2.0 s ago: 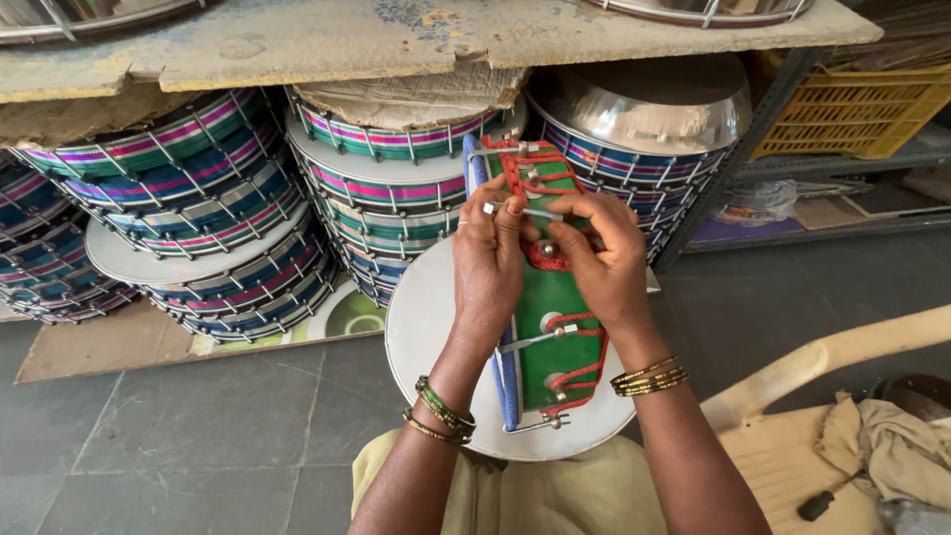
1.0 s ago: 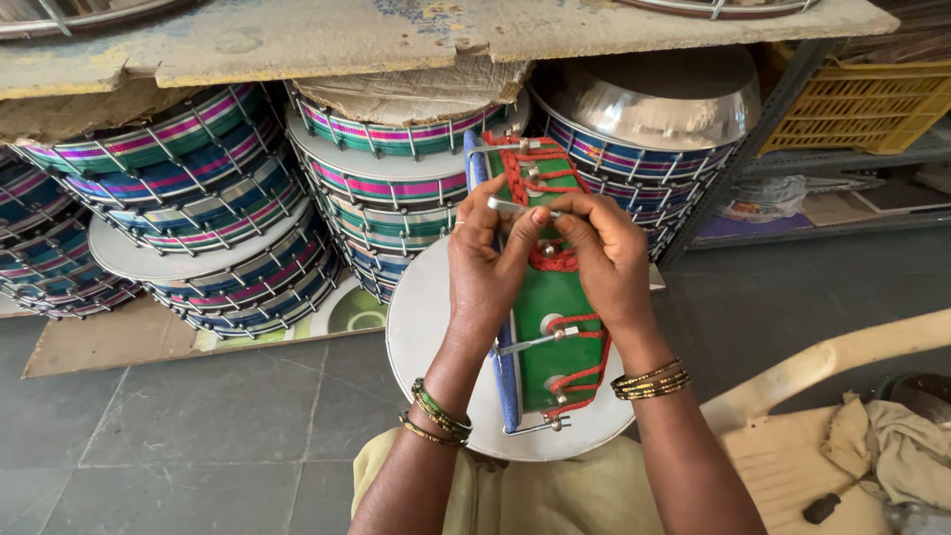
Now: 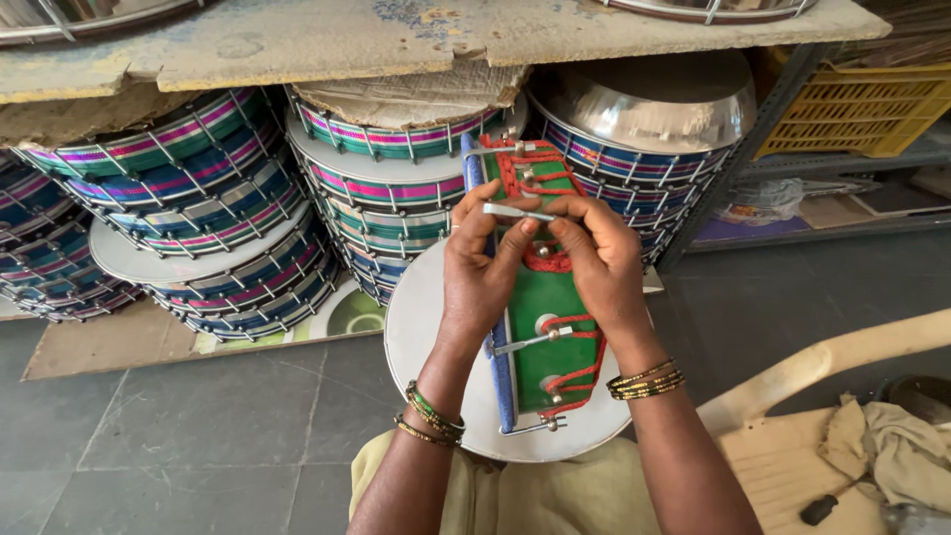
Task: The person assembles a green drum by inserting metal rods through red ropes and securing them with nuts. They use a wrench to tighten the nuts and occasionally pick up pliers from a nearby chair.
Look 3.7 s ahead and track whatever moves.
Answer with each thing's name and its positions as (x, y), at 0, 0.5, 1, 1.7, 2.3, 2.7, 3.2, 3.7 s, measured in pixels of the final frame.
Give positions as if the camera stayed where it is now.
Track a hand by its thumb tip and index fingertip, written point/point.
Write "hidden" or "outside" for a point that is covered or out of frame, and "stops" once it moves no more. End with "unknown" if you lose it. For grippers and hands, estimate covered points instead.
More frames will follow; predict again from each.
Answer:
green drum with red ropes: (539, 294) (538, 293) (536, 294) (539, 293) (540, 288) (540, 288) (546, 284) (465, 224)
hooked metal rod: (519, 213) (516, 214) (507, 223) (508, 229) (512, 232) (489, 246) (515, 242) hidden
left hand: (534, 227)/(532, 214) (534, 222)/(530, 208) (537, 222)/(528, 215) (537, 224)/(520, 216) (488, 231)/(488, 227) (460, 255)/(455, 233) (482, 257)/(476, 245) (484, 260)/(476, 249)
right hand: (554, 220)/(550, 211) (548, 226)/(543, 218) (543, 225)/(543, 219) (548, 226)/(545, 216) (547, 227)/(547, 218) (552, 225)/(547, 215) (559, 220)/(556, 211) (461, 230)/(458, 228)

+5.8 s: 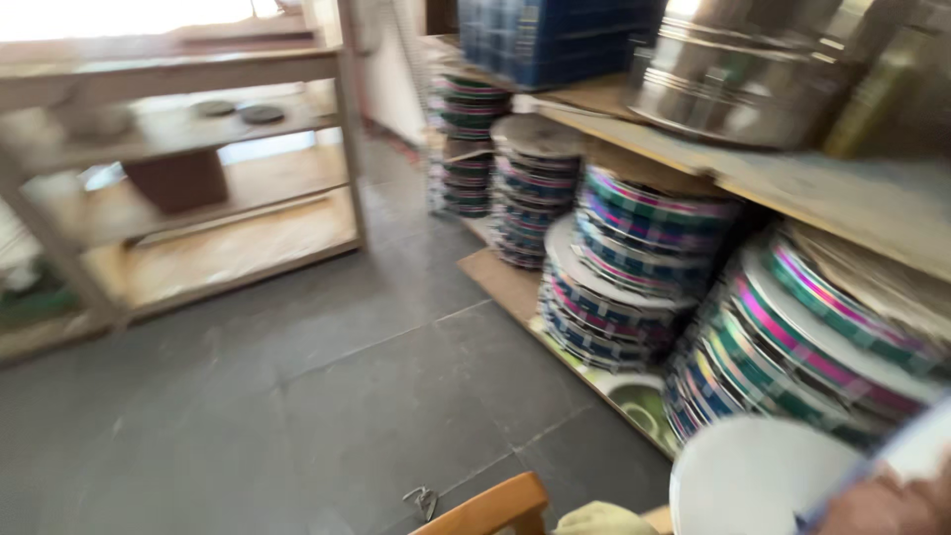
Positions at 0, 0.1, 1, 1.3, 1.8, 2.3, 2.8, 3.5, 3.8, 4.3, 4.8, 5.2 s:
green drum with red ropes: (921, 468) outside outside outside outside outside outside outside outside outside stops
left hand: (879, 444)/(860, 387) (892, 467)/(882, 406) outside/(929, 410) outside outside outside outside/(950, 429) (950, 480)/(943, 421) outside outside outside outside

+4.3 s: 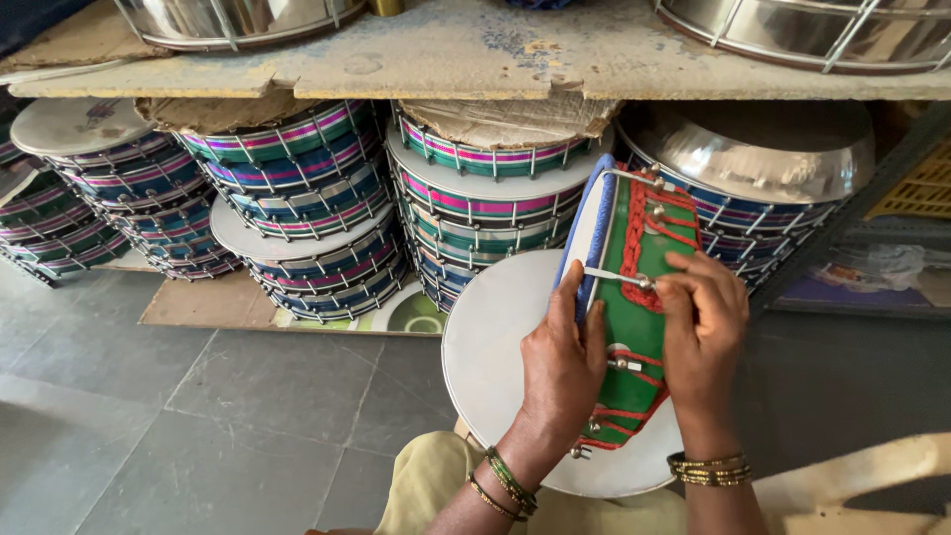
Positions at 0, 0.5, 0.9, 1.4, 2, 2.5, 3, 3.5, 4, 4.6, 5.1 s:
green drum with red ropes: (630, 312) (631, 311) (633, 313) (640, 316) (637, 318) (632, 317) (630, 317) (631, 317) (627, 318) (623, 333) (636, 338)
hooked metal rod: (614, 276) (610, 273) (611, 273) (616, 277) (611, 280) (604, 279) (605, 279) (604, 277) (603, 278) (600, 292) (569, 354)
small metal nut: (653, 283) (653, 282) (656, 283) (661, 289) (654, 290) (648, 290) (648, 290) (646, 288) (644, 287) (635, 302) (591, 363)
left hand: (597, 306)/(574, 262) (597, 305)/(572, 260) (599, 305)/(578, 266) (606, 309)/(588, 268) (604, 309)/(586, 267) (598, 308)/(579, 266) (599, 308)/(580, 264) (596, 309)/(579, 265) (594, 309)/(575, 266) (580, 292)/(557, 253) (613, 272)/(599, 203)
right hand: (656, 284)/(664, 279) (655, 288)/(662, 279) (659, 290)/(662, 277) (667, 294)/(671, 285) (664, 293)/(667, 284) (661, 296)/(661, 286) (655, 293)/(656, 287) (650, 296)/(658, 284) (647, 298)/(654, 284) (641, 321)/(647, 305) (615, 383)/(622, 365)

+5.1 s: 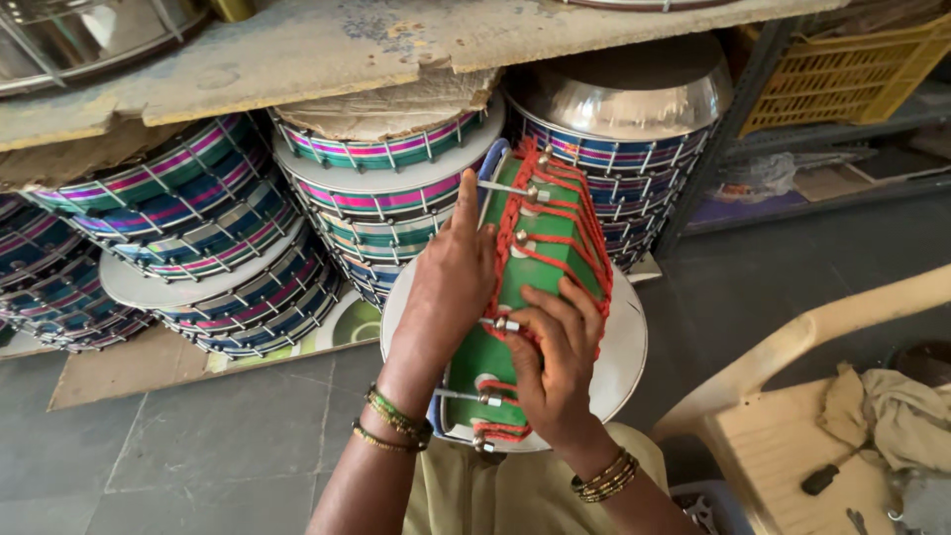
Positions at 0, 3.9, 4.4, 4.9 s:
green drum with red ropes: (523, 290) hidden (514, 312) (474, 309)
hooked metal rod: (490, 322) (469, 278) stops
hooked metal rod: hidden (885, 440) (540, 234) (451, 209)
small metal nut: (513, 325) (493, 280) stops
right hand: (514, 336)/(516, 318) (917, 464)/(899, 449) (580, 248)/(572, 240) (480, 209)/(481, 200)

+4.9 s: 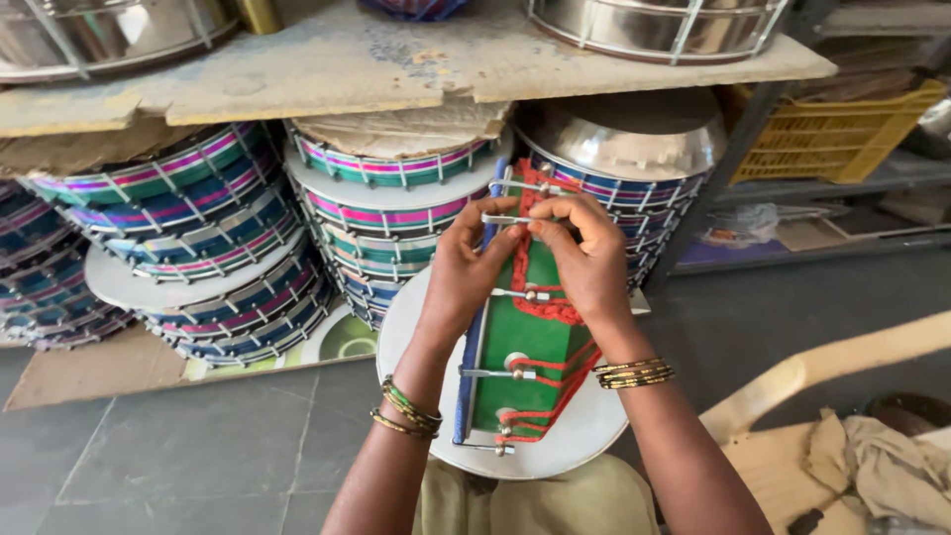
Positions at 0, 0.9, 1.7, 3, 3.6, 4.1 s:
green drum with red ropes: (523, 315) (500, 305) (487, 314) stops
hooked metal rod: (508, 220) (488, 216) (479, 224) (458, 229) (455, 224) (451, 233)
left hand: (519, 230)/(516, 205) (488, 218)/(485, 217) (469, 224)/(475, 225) (462, 226)/(469, 218) (476, 234)/(476, 231) (473, 237)/(475, 226)
right hand: (536, 222)/(538, 214) (525, 214)/(521, 205) (508, 223)/(504, 214) (483, 243)/(477, 221) (482, 245)/(483, 232) (483, 248)/(481, 234)

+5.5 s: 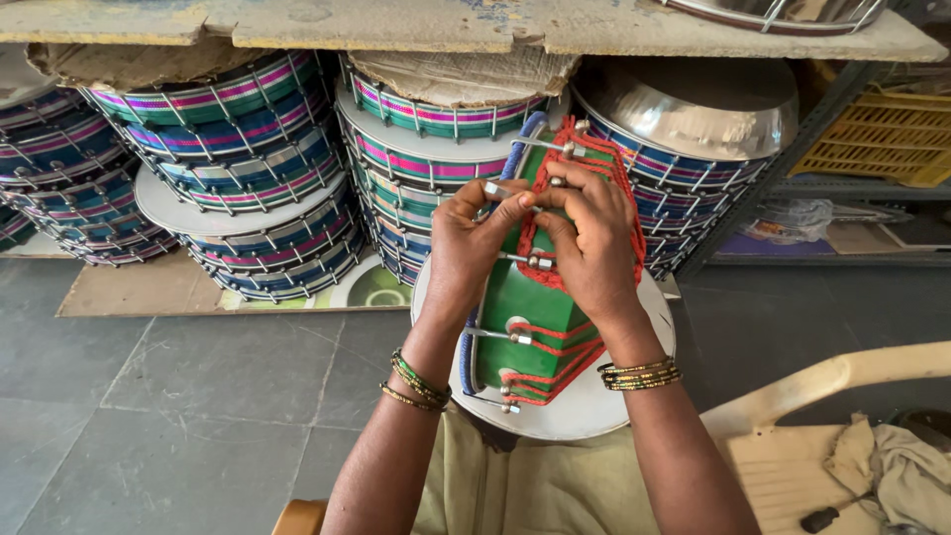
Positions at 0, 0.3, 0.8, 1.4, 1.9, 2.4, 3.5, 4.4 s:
hooked metal rod: (514, 199) (511, 195) (515, 200) (506, 203) (499, 197) (507, 197) (467, 184) (496, 196)
left hand: (526, 201)/(525, 189) (527, 197)/(526, 193) (524, 203)/(526, 191) (517, 198)/(517, 202) (512, 183)/(501, 209) (519, 188)/(507, 206) (471, 181)/(438, 149) (464, 180)/(470, 174)
right hand: (538, 216)/(539, 200) (539, 216)/(540, 200) (540, 215)/(541, 201) (538, 219)/(537, 203) (523, 223)/(528, 196) (526, 223)/(530, 201) (547, 223)/(547, 212) (546, 233)/(547, 223)

